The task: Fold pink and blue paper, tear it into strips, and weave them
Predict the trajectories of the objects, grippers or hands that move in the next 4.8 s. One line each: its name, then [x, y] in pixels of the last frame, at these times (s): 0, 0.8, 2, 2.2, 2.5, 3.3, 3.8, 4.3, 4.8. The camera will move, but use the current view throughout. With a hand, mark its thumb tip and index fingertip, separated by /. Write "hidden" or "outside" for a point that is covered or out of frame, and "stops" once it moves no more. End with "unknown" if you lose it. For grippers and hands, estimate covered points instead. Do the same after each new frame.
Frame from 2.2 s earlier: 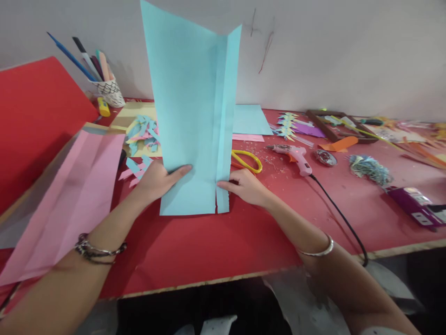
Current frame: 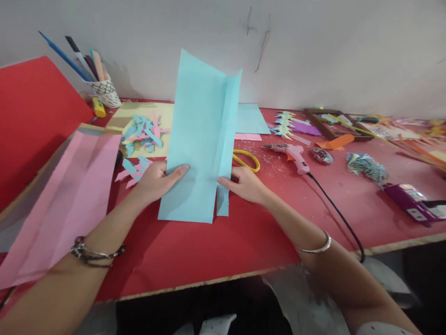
light blue paper sheet: [195, 147] [216, 207] [237, 246] [236, 248] [235, 244] stops
long light blue paper strip: [229, 144] [233, 171] [237, 205] [237, 205] [235, 205] stops
right hand: [217, 180]/[229, 187] [245, 187]/[253, 192] [194, 211]/[204, 211] [196, 208]/[204, 210] [199, 211]/[212, 210] [207, 209]/[218, 209] [209, 208]/[219, 208] [214, 207]/[225, 208] [223, 207]/[234, 210]

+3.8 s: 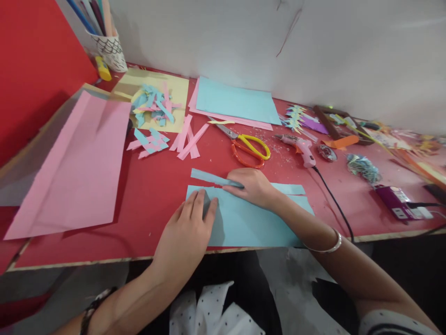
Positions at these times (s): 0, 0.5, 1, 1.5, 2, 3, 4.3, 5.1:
left hand: [195, 217]/[214, 202] [196, 215]/[212, 202] [198, 215]/[213, 201] [201, 214]/[212, 201] [204, 214]/[212, 201] [204, 215]/[212, 202] [200, 217]/[211, 201] [197, 218]/[208, 202]
right hand: [223, 188]/[230, 190] [228, 186]/[236, 190] [237, 188]/[245, 192] [240, 189]/[248, 193] [246, 190]/[251, 193] [254, 192]/[256, 192] [259, 188]/[265, 191] [261, 189]/[265, 190]

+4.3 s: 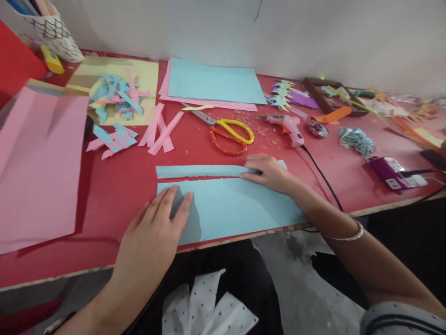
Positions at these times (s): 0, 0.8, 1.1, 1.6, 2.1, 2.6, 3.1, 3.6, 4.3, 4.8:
light blue paper sheet: [226, 208] [226, 208] [226, 208] [226, 208] [226, 208] [226, 208] [226, 208] [226, 208] [226, 208] [209, 222]
long light blue paper strip: [224, 171] [223, 171] [222, 173] [217, 176] [203, 179] [205, 182] [203, 177] [205, 177] [208, 178] [217, 145]
left hand: [175, 214]/[188, 196] [171, 216]/[184, 197] [167, 218]/[182, 198] [173, 222]/[180, 199] [227, 220]/[232, 197] [227, 221]/[232, 198] [227, 221]/[232, 198] [225, 222]/[231, 198] [225, 222]/[232, 198] [224, 251]/[235, 221]
right hand: [240, 175]/[248, 178] [242, 176]/[248, 176] [243, 174]/[249, 177] [239, 179]/[244, 181] [227, 184]/[233, 185] [230, 185]/[236, 184] [230, 182]/[239, 185] [236, 182]/[243, 184] [236, 182]/[241, 179] [249, 160]/[252, 171]

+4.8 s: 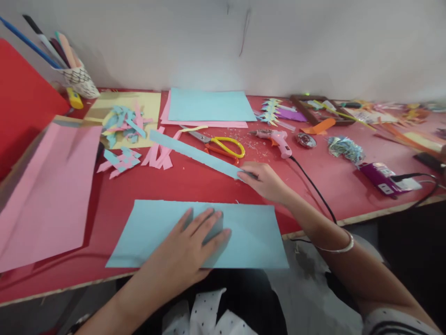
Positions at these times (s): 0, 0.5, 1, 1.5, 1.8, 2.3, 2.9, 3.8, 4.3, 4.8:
light blue paper sheet: [202, 233] [196, 211] [182, 149] [221, 135] stops
long light blue paper strip: [209, 161] [222, 133] [243, 133] [265, 146] [201, 177] [194, 199] [215, 215] [196, 204] [193, 195] [204, 214]
small pale yellow paper strip: [192, 129] [192, 129] [192, 129] [192, 129] [192, 129] [192, 129] [192, 129] [137, 111] [135, 121] [135, 121]
left hand: [218, 261]/[227, 231] [173, 232]/[198, 222] [154, 143]/[182, 147] [200, 155]/[204, 126] [197, 148]/[204, 153] [186, 146]/[189, 161] [211, 172]/[214, 180] [188, 151]/[181, 168] [169, 133]/[176, 152] [203, 173]/[205, 174]
right hand: [238, 173]/[242, 183] [232, 150]/[233, 148] [239, 148]/[245, 148] [221, 163]/[225, 161] [204, 186]/[199, 183] [205, 184]/[208, 193] [207, 142]/[208, 147] [140, 101]/[130, 100] [156, 123]/[168, 146] [187, 110]/[185, 125]

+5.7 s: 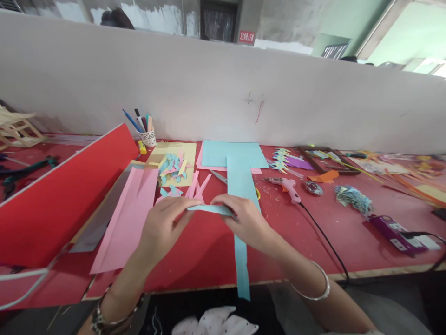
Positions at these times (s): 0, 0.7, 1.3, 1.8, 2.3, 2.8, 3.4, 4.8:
long light blue paper strip: [238, 233] [214, 218] [221, 225] [217, 230] [217, 227] [218, 233] [213, 233] [233, 249]
left hand: [191, 209]/[201, 208] [186, 210]/[195, 198] [216, 225]/[210, 238] [217, 226]/[208, 241] [210, 227]/[199, 242] [212, 231]/[204, 247] [180, 230]/[172, 240] [228, 183]/[232, 185]
right hand: [225, 213]/[211, 207] [236, 218]/[233, 224] [229, 221]/[233, 226] [239, 231]/[241, 237] [274, 219]/[276, 224] [226, 230]/[228, 232] [248, 234]/[257, 246] [229, 186]/[232, 196]

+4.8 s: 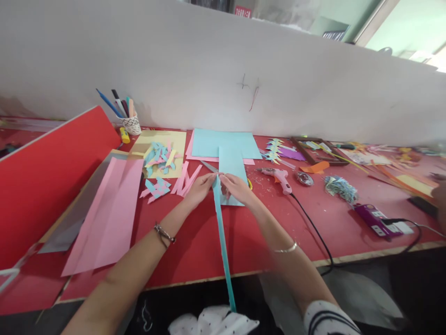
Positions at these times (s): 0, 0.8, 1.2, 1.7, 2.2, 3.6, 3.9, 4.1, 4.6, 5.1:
long light blue paper strip: [223, 242] [218, 241] [218, 241] [220, 241] [223, 238] [217, 221] [218, 214] [221, 206] [218, 211] [223, 204]
left hand: [218, 174]/[223, 176] [214, 171]/[210, 184] [212, 172]/[209, 185] [217, 174]/[212, 186] [211, 170]/[205, 184] [218, 174]/[211, 188] [215, 170]/[207, 186] [220, 175]/[215, 189] [218, 174]/[213, 187] [218, 174]/[211, 188]

